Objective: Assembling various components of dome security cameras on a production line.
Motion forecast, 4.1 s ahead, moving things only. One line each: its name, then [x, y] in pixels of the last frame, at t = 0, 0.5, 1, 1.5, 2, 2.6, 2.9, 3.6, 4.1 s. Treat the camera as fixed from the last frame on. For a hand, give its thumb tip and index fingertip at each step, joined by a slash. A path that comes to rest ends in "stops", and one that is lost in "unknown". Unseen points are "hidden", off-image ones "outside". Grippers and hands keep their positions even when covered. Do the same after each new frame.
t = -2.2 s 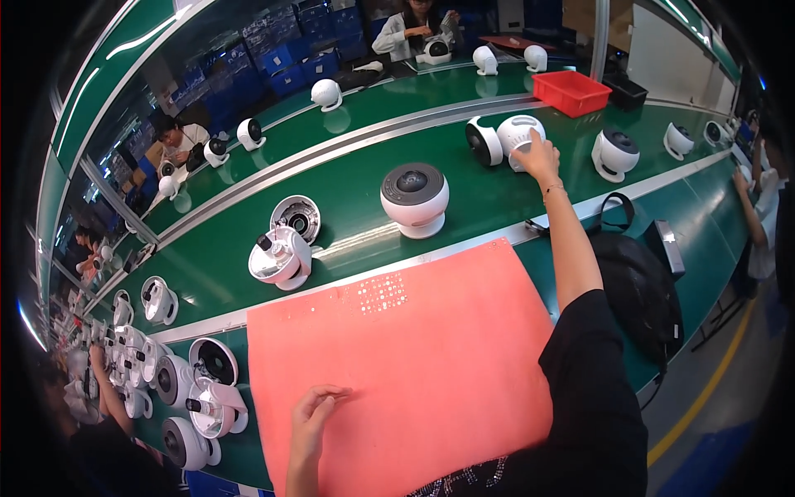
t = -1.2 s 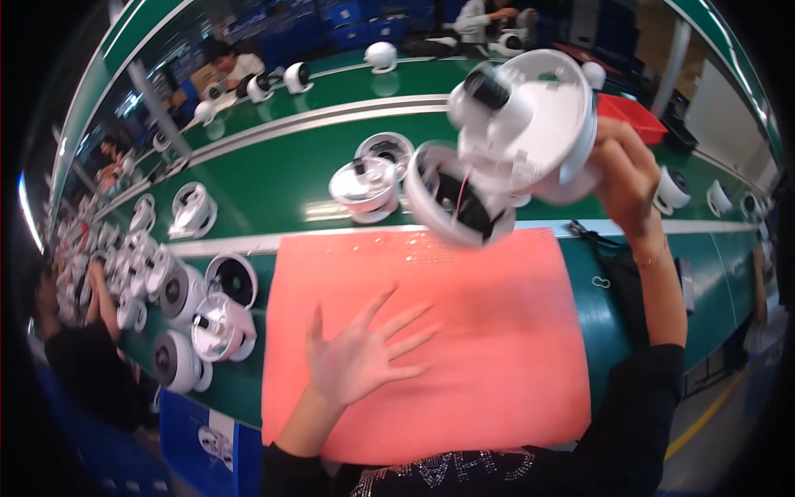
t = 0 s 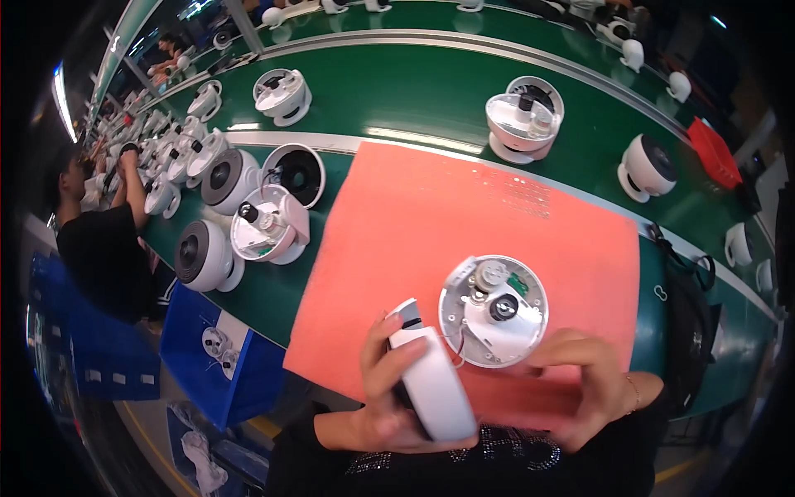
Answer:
white dome camera with dark face: [487, 317] [504, 327] [499, 324] [498, 325] [510, 298] [512, 317] [506, 312] [493, 303] [487, 301]
left hand: [489, 417]/[411, 403] [502, 432]/[444, 337] [470, 414]/[455, 372] [465, 421]/[434, 379] [477, 330]/[458, 301] [486, 366]/[464, 345] [481, 361]/[459, 340] [465, 322]/[424, 335] [459, 319]/[421, 329]
right hand: [532, 428]/[542, 373] [540, 405]/[558, 345] [540, 408]/[532, 370] [526, 420]/[532, 345] [540, 342]/[532, 229] [550, 353]/[539, 271] [542, 296]/[537, 279] [512, 256]/[534, 266] [507, 337]/[491, 294]

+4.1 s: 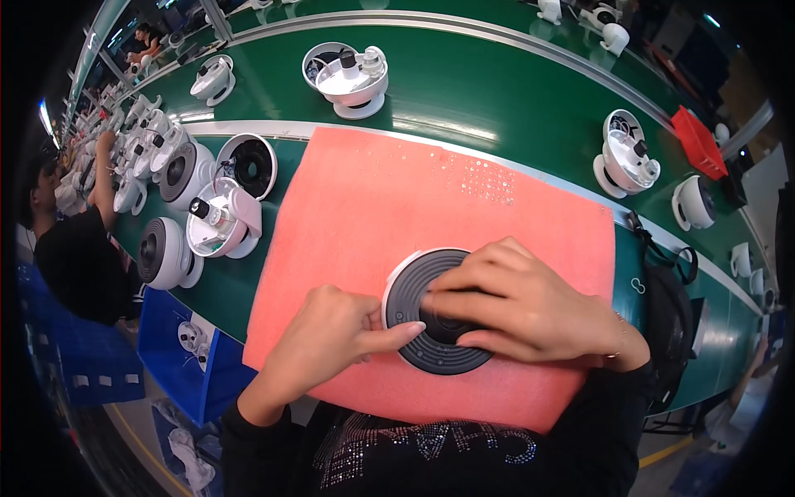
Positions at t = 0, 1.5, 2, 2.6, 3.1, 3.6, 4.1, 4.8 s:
white dome camera with dark face: [442, 311] [392, 114] [478, 82] [611, 138] stops
white dome camera with dark face: [627, 155] [627, 155] [627, 155] [627, 155] [696, 149] [435, 169] [406, 259] [422, 286]
left hand: [412, 329]/[371, 339] [285, 120]/[341, 100] [396, 95]/[423, 93] [414, 225]/[422, 216] [392, 228]/[411, 224] [289, 252]/[365, 241] [290, 341]/[330, 316] [376, 310]/[355, 263]
right hand: [465, 354]/[444, 305] [376, 216]/[453, 81] [499, 112]/[508, 82] [630, 141]/[623, 175] [666, 148]/[674, 165] [496, 156]/[471, 146] [445, 245]/[444, 221] [454, 304]/[430, 231]

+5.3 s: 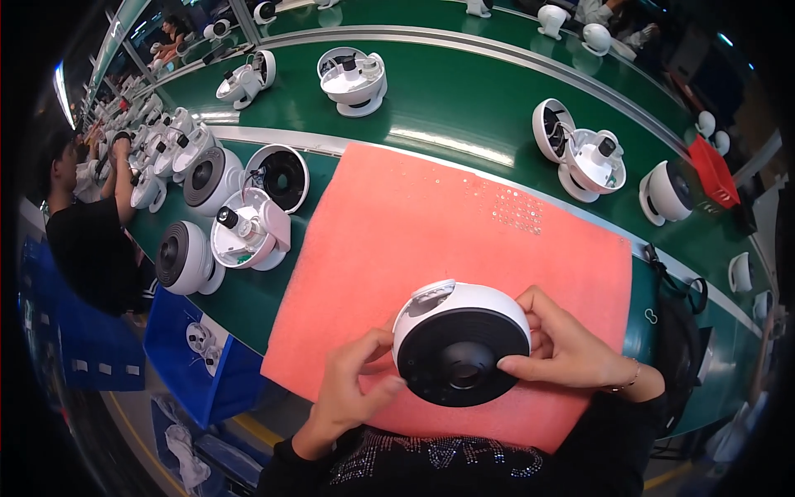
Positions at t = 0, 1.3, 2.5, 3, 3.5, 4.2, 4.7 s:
white dome camera with dark face: [461, 342] [446, 334] [616, 263] [582, 147] [648, 184] stops
white dome camera with dark face: [589, 159] [589, 159] [589, 159] [589, 159] [589, 159] [749, 207] [509, 201]
left hand: [402, 374]/[400, 337] [412, 354]/[371, 350] [403, 271]/[394, 175] [409, 117]/[436, 114] [448, 234]/[454, 226] [400, 270]/[432, 264] [425, 309]/[476, 294]
right hand: [501, 362]/[506, 321] [467, 379]/[431, 354] [476, 285]/[502, 151] [491, 172]/[520, 116] [613, 155]/[603, 177] [699, 196]/[694, 195] [559, 212]/[542, 162]

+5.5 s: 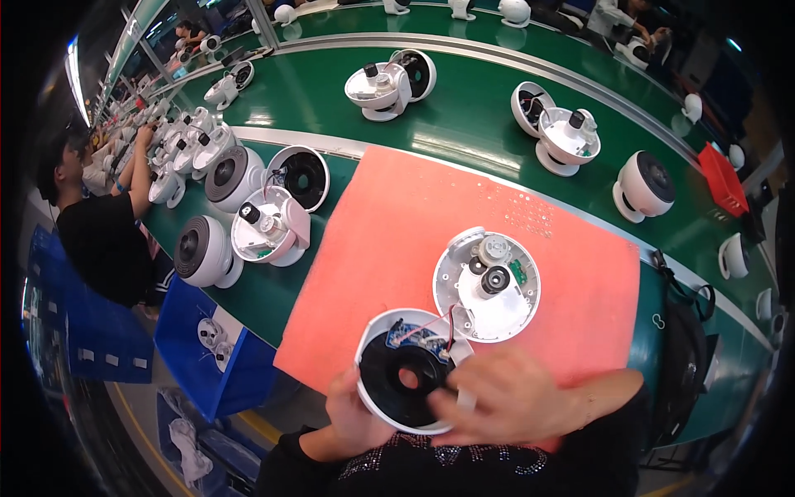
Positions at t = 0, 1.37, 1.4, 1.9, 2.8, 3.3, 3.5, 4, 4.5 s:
white dome camera with dark face: [484, 288] [474, 345] [474, 347] [467, 346] [484, 284] [438, 146] [439, 134] [420, 108] [478, 111]
white dome camera with dark face: [564, 135] [564, 135] [564, 135] [564, 135] [564, 135] [564, 135] [564, 135] [665, 187] [663, 191]
white dome camera with dark face: [384, 87] [384, 87] [384, 87] [384, 87] [384, 87] [384, 87] [384, 87] [384, 87] [532, 119]
left hand: [339, 366]/[400, 338] [441, 369]/[397, 351] [442, 368]/[398, 350] [436, 365]/[391, 345] [448, 336]/[428, 240] [321, 157]/[363, 130] [328, 140]/[365, 120] [370, 90]/[381, 103] [512, 132]/[489, 129]
right hand: [458, 409]/[449, 390] [504, 324]/[534, 323] [503, 322]/[532, 323] [482, 388]/[470, 339] [459, 321]/[499, 233] [392, 223]/[458, 118] [392, 199]/[447, 109] [654, 181]/[640, 188] [661, 202]/[658, 199]

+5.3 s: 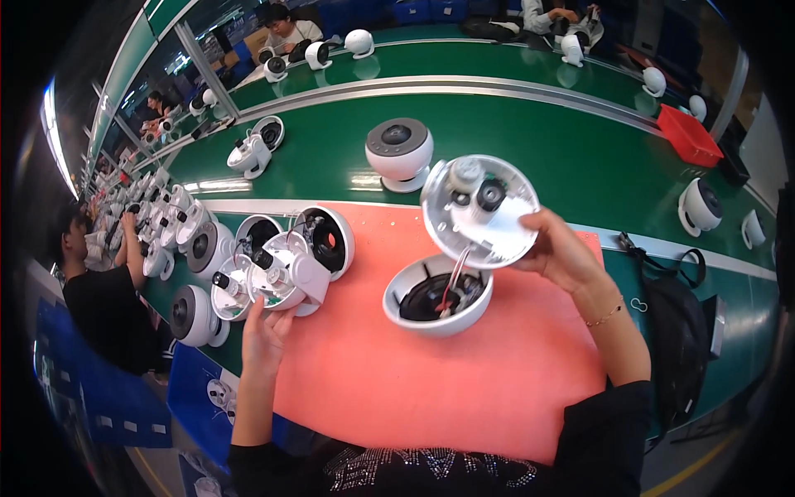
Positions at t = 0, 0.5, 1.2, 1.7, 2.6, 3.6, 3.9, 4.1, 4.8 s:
white dome camera with dark face: [478, 214] [392, 291] [411, 341] [406, 343] [414, 339] [396, 337] [408, 339] [391, 316] [351, 193]
left hand: [258, 295]/[269, 283] [396, 368]/[432, 356] [289, 412]/[336, 364] [379, 402]/[369, 347] [397, 363]/[370, 353] [392, 359]/[359, 350] [401, 356]/[402, 350] [408, 366]/[385, 286] [295, 208]/[338, 180]
right hand: [524, 216]/[504, 207] [445, 287]/[430, 254] [474, 402]/[498, 372] [478, 393]/[459, 334] [445, 309]/[483, 319] [416, 385]/[387, 333] [437, 324]/[435, 300] [409, 342]/[433, 285] [360, 258]/[397, 147]

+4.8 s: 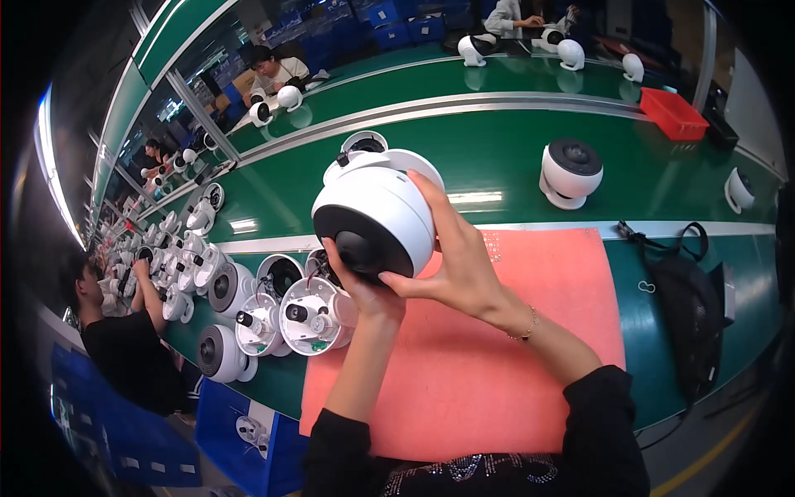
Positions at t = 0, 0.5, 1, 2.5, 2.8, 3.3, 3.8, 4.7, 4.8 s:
white dome camera with dark face: [376, 220] [423, 181] [526, 167] [562, 182] stops
white dome camera with dark face: [356, 153] [356, 153] [380, 167] [473, 360] [464, 383] [456, 380] [460, 382] [451, 379] [458, 383]
left hand: [319, 239]/[354, 210] [370, 185]/[403, 170] [362, 175]/[363, 180] [500, 325]/[502, 337] [500, 326]/[506, 330] [444, 423]/[421, 396] [443, 415]/[406, 403] [441, 408]/[403, 397] [430, 414]/[403, 398]
right hand: [389, 280]/[412, 173] [420, 220]/[458, 152] [522, 164]/[538, 180] [540, 377]/[533, 326] [510, 390]/[499, 341] [488, 387]/[499, 350] [488, 358]/[521, 353] [481, 404]/[456, 360] [475, 365]/[469, 333]

